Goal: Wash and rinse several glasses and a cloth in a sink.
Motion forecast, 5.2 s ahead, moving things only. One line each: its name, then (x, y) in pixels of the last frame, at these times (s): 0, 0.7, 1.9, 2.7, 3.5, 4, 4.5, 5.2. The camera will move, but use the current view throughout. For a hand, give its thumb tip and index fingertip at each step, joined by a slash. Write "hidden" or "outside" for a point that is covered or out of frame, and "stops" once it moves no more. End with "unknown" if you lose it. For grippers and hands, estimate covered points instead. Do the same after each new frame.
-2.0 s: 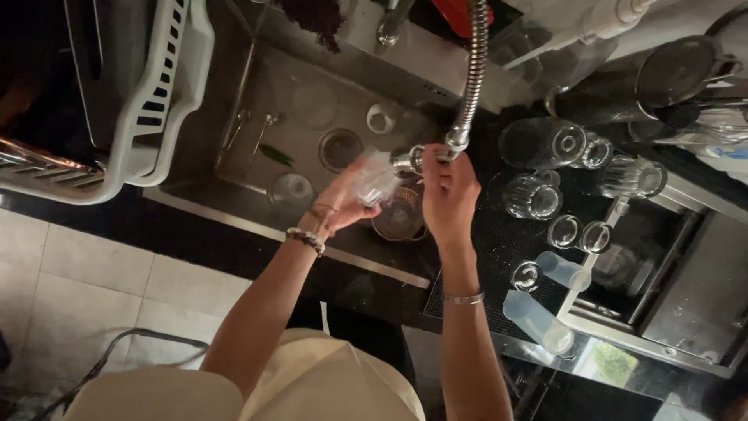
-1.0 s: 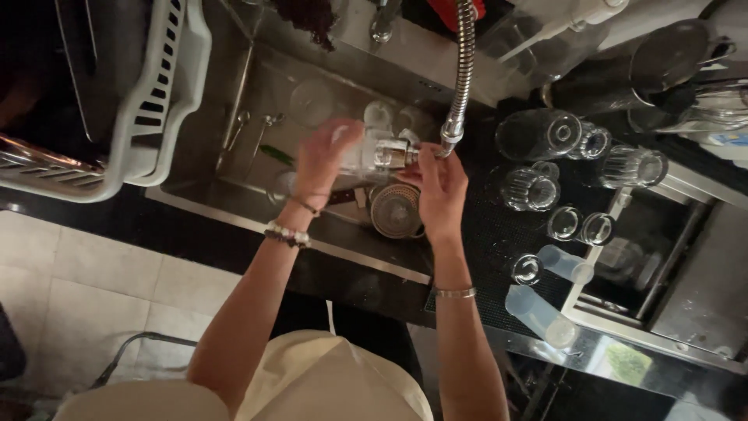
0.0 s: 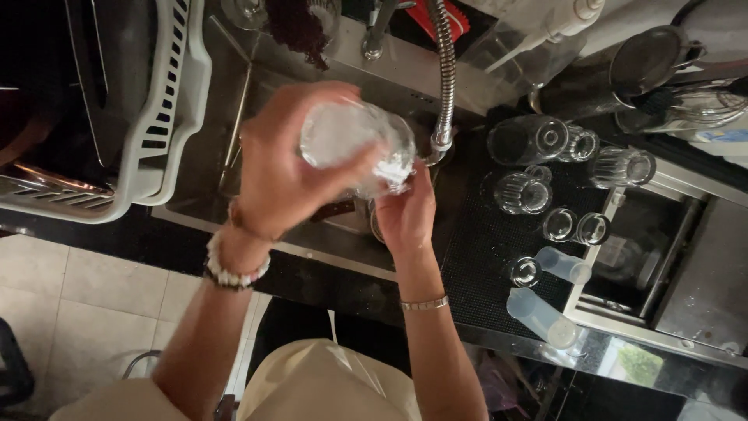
faceted clear drinking glass: (356, 145) (362, 166) (361, 172) (365, 163) (381, 180) (505, 248) (483, 230) (483, 230)
stainless steel cup: hidden hidden hidden hidden hidden hidden (419, 178) (382, 170)
chrome faucet head on flexible hose: hidden (380, 167) (388, 169) (401, 168) stops
left hand: (388, 157)/(361, 108) (337, 141)/(346, 154) (343, 150)/(363, 159) (374, 158)/(353, 138) (395, 178)/(370, 164) (497, 273)/(520, 241) (384, 243)/(382, 227) (354, 208)/(352, 204)
right hand: (419, 160)/(400, 151) (399, 160)/(392, 156) (391, 168)/(396, 162) (417, 171)/(417, 166) (433, 220)/(431, 203) (511, 278)/(535, 266) (392, 182)/(438, 159) (361, 184)/(392, 163)

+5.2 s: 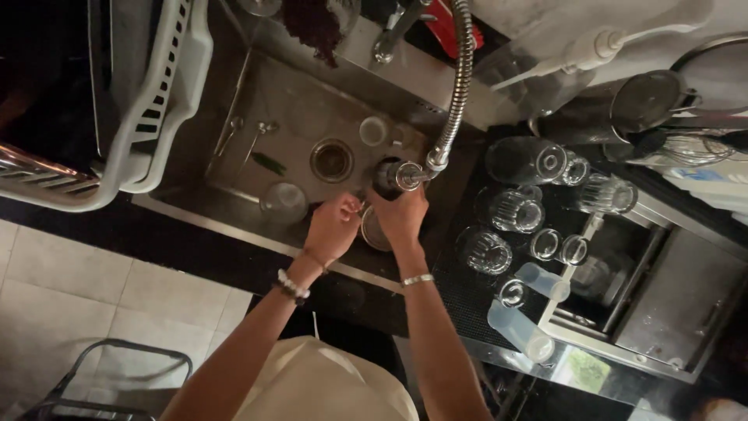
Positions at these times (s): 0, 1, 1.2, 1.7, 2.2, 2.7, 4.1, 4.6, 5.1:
stainless steel cup: (392, 178) (400, 173) (401, 175) (392, 180) (371, 180) (363, 178) (392, 161) stops
chrome faucet head on flexible hose: (408, 177) (408, 177) (408, 177) (408, 177) (408, 177) (408, 177) (423, 167) (422, 165) (417, 166)
left hand: (361, 213)/(358, 208) (367, 219)/(364, 214) (365, 220)/(364, 215) (364, 221)/(362, 218) (348, 163)/(361, 185) (356, 165)/(338, 157) (369, 138)/(390, 160) (374, 134)/(391, 157) (366, 136)/(389, 167)
right hand: (370, 190)/(402, 171) (376, 186)/(412, 173) (376, 188)/(405, 174) (372, 189)/(400, 174) (384, 193)/(387, 181) (410, 202)/(439, 169) (411, 170)/(419, 162) (415, 173)/(418, 169) (414, 167)/(415, 160)

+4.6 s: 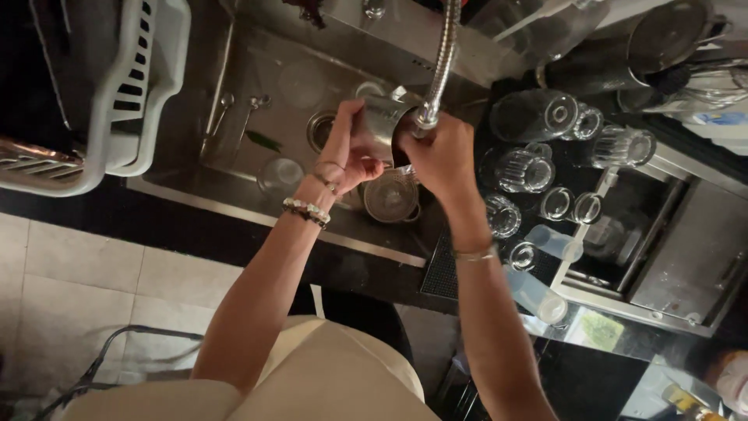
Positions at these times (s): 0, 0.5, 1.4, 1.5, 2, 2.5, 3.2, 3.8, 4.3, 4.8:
stainless steel cup: (382, 129) (379, 132) (361, 140) (360, 142) (369, 128) (368, 172) (477, 302) (496, 297) stops
translucent plastic cup: hidden hidden hidden hidden hidden hidden (405, 203) (399, 196) (387, 155) (388, 160)
chrome faucet head on flexible hose: (411, 131) (406, 133) (382, 137) (392, 134) (403, 126) (402, 147) stops
left hand: (357, 101)/(379, 126) (351, 105)/(379, 137) (338, 117)/(362, 151) (331, 119)/(349, 152) (385, 154)/(360, 107) (397, 186)/(358, 144) (411, 279)/(426, 259) (408, 210)/(402, 178) (364, 136)/(377, 171) (380, 134)/(393, 146)
right hand: (403, 139)/(406, 135) (401, 133)/(402, 126) (386, 147)/(390, 137) (396, 141)/(400, 133) (405, 137)/(410, 130) (403, 198)/(423, 156) (450, 299)/(504, 288) (463, 314)/(514, 309) (376, 158)/(395, 139) (393, 158)/(401, 149)

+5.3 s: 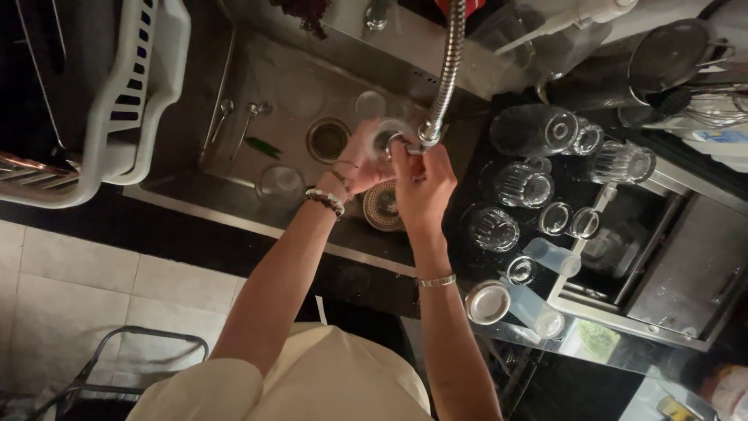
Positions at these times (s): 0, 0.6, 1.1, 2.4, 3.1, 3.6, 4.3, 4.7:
translucent plastic cup: (389, 143) (382, 137) (387, 142) (388, 144) (421, 187) (530, 159) (547, 111) (547, 111)
small clear glass: (369, 105) (369, 105) (369, 105) (369, 105) (369, 105) (369, 105) (369, 105) (371, 123)
chrome faucet head on flexible hose: (399, 145) (428, 140) (426, 138) (407, 140) stops
left hand: (376, 116)/(401, 131) (382, 124)/(376, 114) (397, 167)/(379, 124) (381, 129)/(384, 131) (432, 205)/(425, 176) (445, 228)/(442, 177) (340, 217)/(337, 202) (343, 211)/(339, 197)
right hand: (397, 150)/(408, 147) (429, 141)/(430, 136) (428, 137)/(430, 130) (423, 141)/(428, 129) (453, 216)/(469, 190) (544, 172)/(569, 168) (362, 131)/(383, 104) (354, 142)/(382, 111)

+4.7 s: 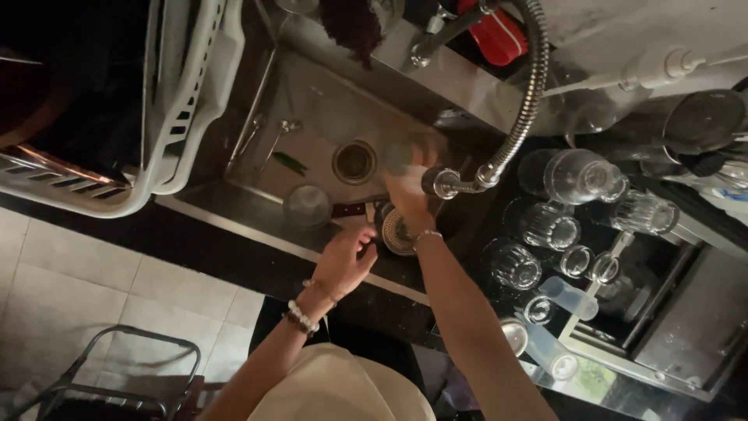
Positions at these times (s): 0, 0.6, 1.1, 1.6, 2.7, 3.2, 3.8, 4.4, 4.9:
small clear glass: (403, 158) (394, 184) (428, 183) (462, 183) (481, 189) (438, 194) (441, 227) (672, 257) (614, 232)
left hand: (374, 247)/(371, 232) (404, 184)/(382, 176) (393, 216)/(384, 207) (399, 213)/(391, 202) (408, 201)/(411, 207) (412, 173)/(421, 178) (448, 241)/(433, 186) (404, 236)/(405, 209) (421, 194)/(415, 187)
right hand: (384, 174)/(415, 148) (426, 184)/(390, 191) (418, 193)/(453, 175) (437, 197)/(486, 163) (454, 206)/(502, 176) (425, 217)/(459, 187) (436, 249)/(457, 210) (656, 245)/(690, 245) (602, 232)/(632, 229)

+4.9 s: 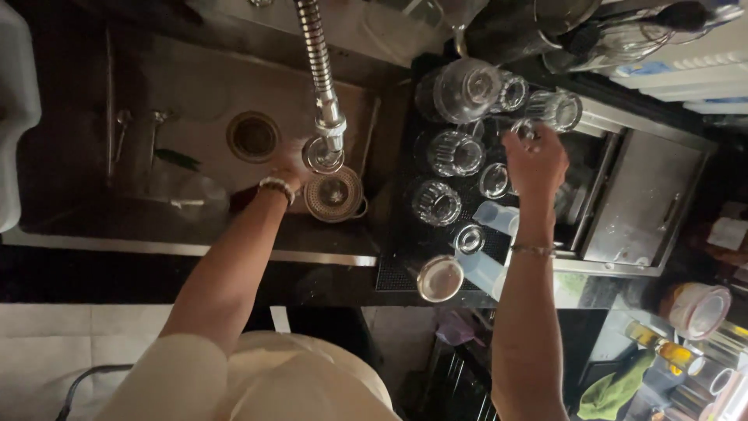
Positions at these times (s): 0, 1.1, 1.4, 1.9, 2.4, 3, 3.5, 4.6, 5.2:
small clear glass: hidden (303, 170) (292, 164) (303, 153) (307, 153) (308, 168) (309, 189) (493, 241) (488, 225)
left hand: (325, 152)/(319, 147) (322, 185)/(303, 147) (314, 189)/(289, 134) (283, 146)/(293, 131) (287, 141)/(299, 134) (296, 128)/(309, 140) (301, 143)/(329, 160) (329, 218)/(326, 192) (338, 197)/(337, 187)
right hand: (509, 139)/(540, 127) (353, 176)/(355, 154) (336, 150)/(304, 145) (324, 145)/(302, 137) (324, 139)/(301, 133) (308, 168)/(302, 168) (303, 211)/(321, 161) (481, 248)/(517, 230) (471, 221)/(504, 206)

